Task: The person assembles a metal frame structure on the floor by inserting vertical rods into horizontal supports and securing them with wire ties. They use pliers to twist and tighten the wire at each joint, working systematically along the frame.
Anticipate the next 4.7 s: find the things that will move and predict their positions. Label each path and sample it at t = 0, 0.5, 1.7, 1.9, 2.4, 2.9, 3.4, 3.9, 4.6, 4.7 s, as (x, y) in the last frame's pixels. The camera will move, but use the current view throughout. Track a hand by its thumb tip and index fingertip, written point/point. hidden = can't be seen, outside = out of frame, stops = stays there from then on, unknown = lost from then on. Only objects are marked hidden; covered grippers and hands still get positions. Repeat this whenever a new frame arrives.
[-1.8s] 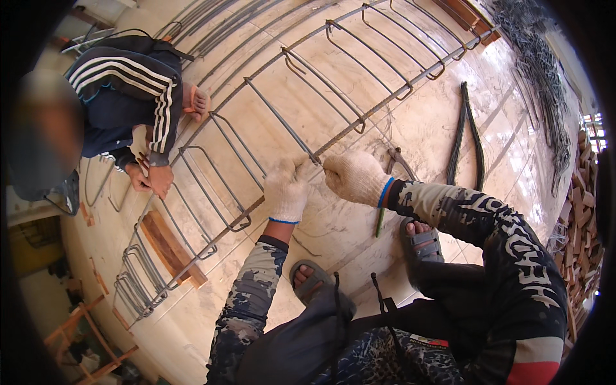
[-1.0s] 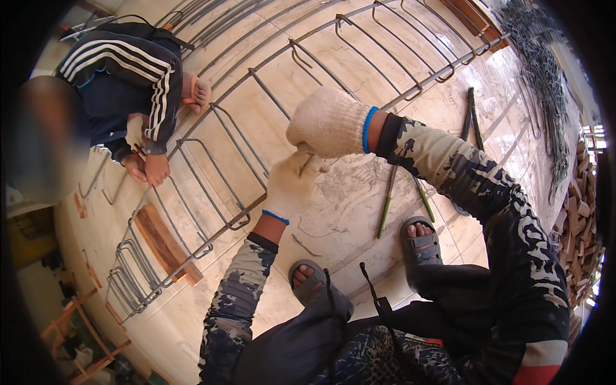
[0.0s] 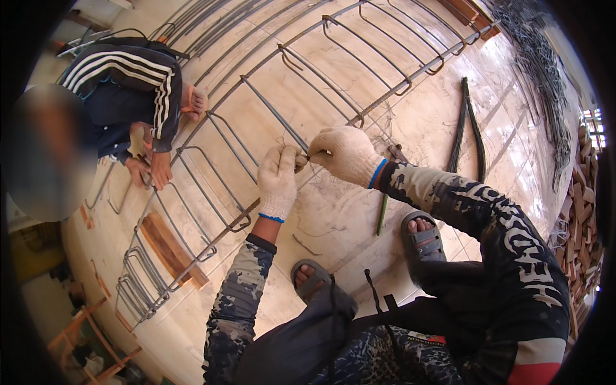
left hand: (288, 147)/(296, 152) (281, 142)/(291, 146) (297, 146)/(300, 165) (299, 147)/(301, 166) (297, 146)/(300, 164) (296, 157)/(293, 172) (321, 172)/(316, 176) (305, 154)/(302, 147) (311, 182)/(300, 171) (309, 181)/(298, 169)
right hand: (316, 157)/(314, 155) (316, 156)/(309, 150) (312, 159)/(308, 152) (318, 149)/(313, 142) (311, 164)/(312, 174) (319, 157)/(319, 156) (306, 152)/(302, 147) (311, 160)/(310, 173) (373, 179)/(391, 175) (381, 196)/(398, 185)

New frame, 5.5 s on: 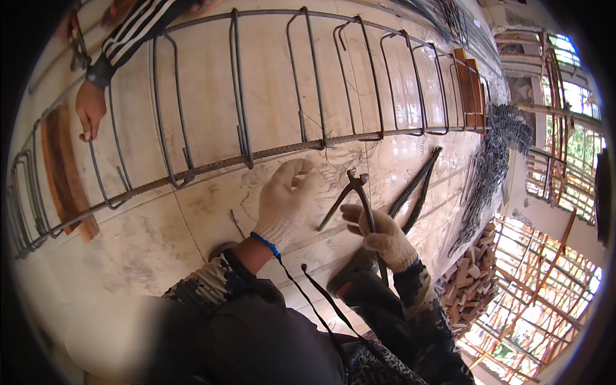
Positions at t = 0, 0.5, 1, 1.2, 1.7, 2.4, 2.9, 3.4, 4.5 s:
green-handled pliers: (359, 195) (344, 176) (343, 177) (345, 175) (347, 188) (346, 191) (342, 181) (344, 182) (347, 186)
left hand: (319, 178)/(314, 173) (339, 203)/(342, 199) (341, 201)/(346, 201) (339, 197)/(351, 200) (368, 213)/(373, 224) (378, 246)/(381, 254) (296, 195)/(304, 160) (306, 146)/(323, 119) (322, 214)/(313, 169)
right hand: (367, 239)/(353, 220) (374, 212)/(345, 197) (365, 198)/(342, 187) (362, 190)/(335, 185) (337, 162)/(325, 180) (361, 181)/(324, 187) (349, 181)/(352, 180) (347, 183)/(344, 182) (363, 201)/(339, 214)

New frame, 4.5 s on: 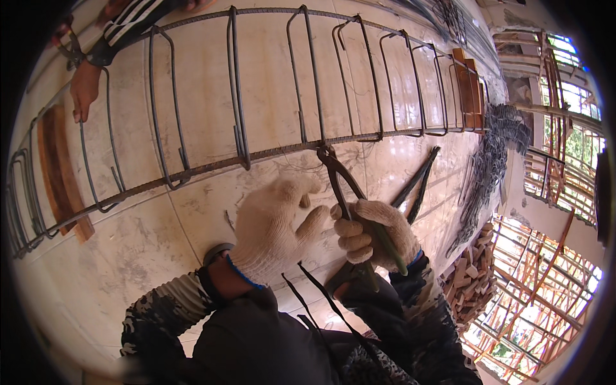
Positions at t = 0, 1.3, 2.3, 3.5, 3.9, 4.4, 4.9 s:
green-handled pliers: (345, 188) (339, 198) (332, 190) (332, 188) (330, 190) (335, 194) (336, 192)
left hand: (319, 216)/(311, 170) (336, 184)/(324, 188) (352, 195)/(342, 201) (346, 191)/(343, 200) (343, 187)/(348, 196) (338, 170)/(352, 196) (351, 198)/(341, 214)
right hand: (361, 203)/(337, 216) (369, 227)/(344, 220) (341, 237)/(320, 231) (331, 235)/(322, 238) (325, 249)/(320, 247) (351, 240)/(324, 256) (372, 249)/(334, 259)

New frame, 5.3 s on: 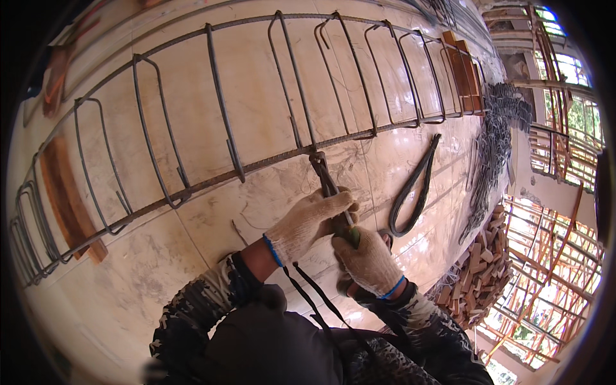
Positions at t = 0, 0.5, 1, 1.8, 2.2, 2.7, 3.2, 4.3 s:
green-handled pliers: (332, 193) (328, 195) (332, 230) (403, 223) (386, 213) (363, 209) (358, 207) (358, 207)
left hand: (346, 193)/(349, 197) (332, 194)/(355, 196) (343, 236)/(346, 239) (349, 235)/(343, 220) (369, 264)/(364, 240) (309, 108)/(289, 114) (292, 107)/(283, 117) (376, 242)/(393, 224)
right hand: (332, 244)/(334, 242) (346, 250)/(301, 255) (346, 273)/(352, 237) (425, 288)/(400, 256) (412, 242)/(407, 234) (374, 226)/(372, 220) (396, 215)/(402, 213) (405, 235)/(409, 232)

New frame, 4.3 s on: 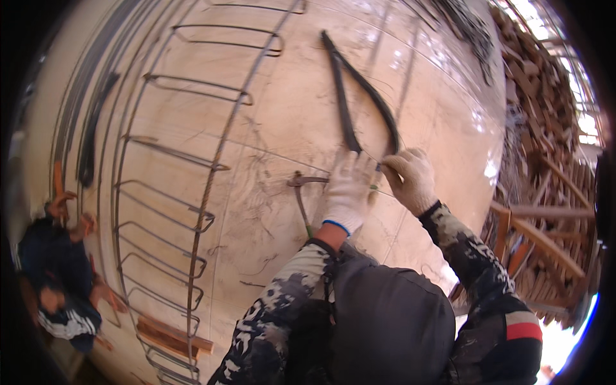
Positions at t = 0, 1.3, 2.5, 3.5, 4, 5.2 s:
thin tie wire: hidden hidden (181, 325) (182, 330) (189, 326) (163, 338)
left hand: (374, 190)/(373, 160) (220, 302)/(247, 302) (196, 339)/(206, 329) (178, 344)/(192, 345) (210, 334)/(211, 332) (173, 353)/(187, 341)
right hand: (386, 168)/(386, 163) (331, 289)/(328, 289) (166, 325)/(159, 318) (172, 319)/(169, 318) (173, 320)/(168, 321) (167, 330)/(158, 324)

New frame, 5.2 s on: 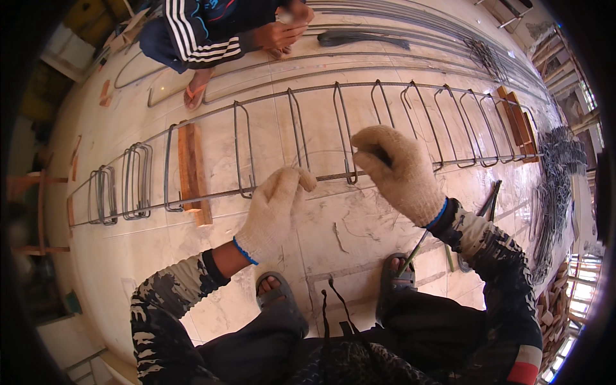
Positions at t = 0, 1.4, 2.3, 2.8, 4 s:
thin tie wire: (322, 152) (338, 159) (336, 181) (328, 171) (306, 129)
left hand: (292, 168)/(309, 185) (346, 172)/(346, 192) (329, 191)/(322, 211) (296, 164)/(307, 174) (291, 160)/(303, 175)
right hand: (359, 156)/(356, 145) (354, 91)/(354, 106) (351, 171)/(344, 161) (358, 186)/(355, 184) (362, 160)/(360, 157)

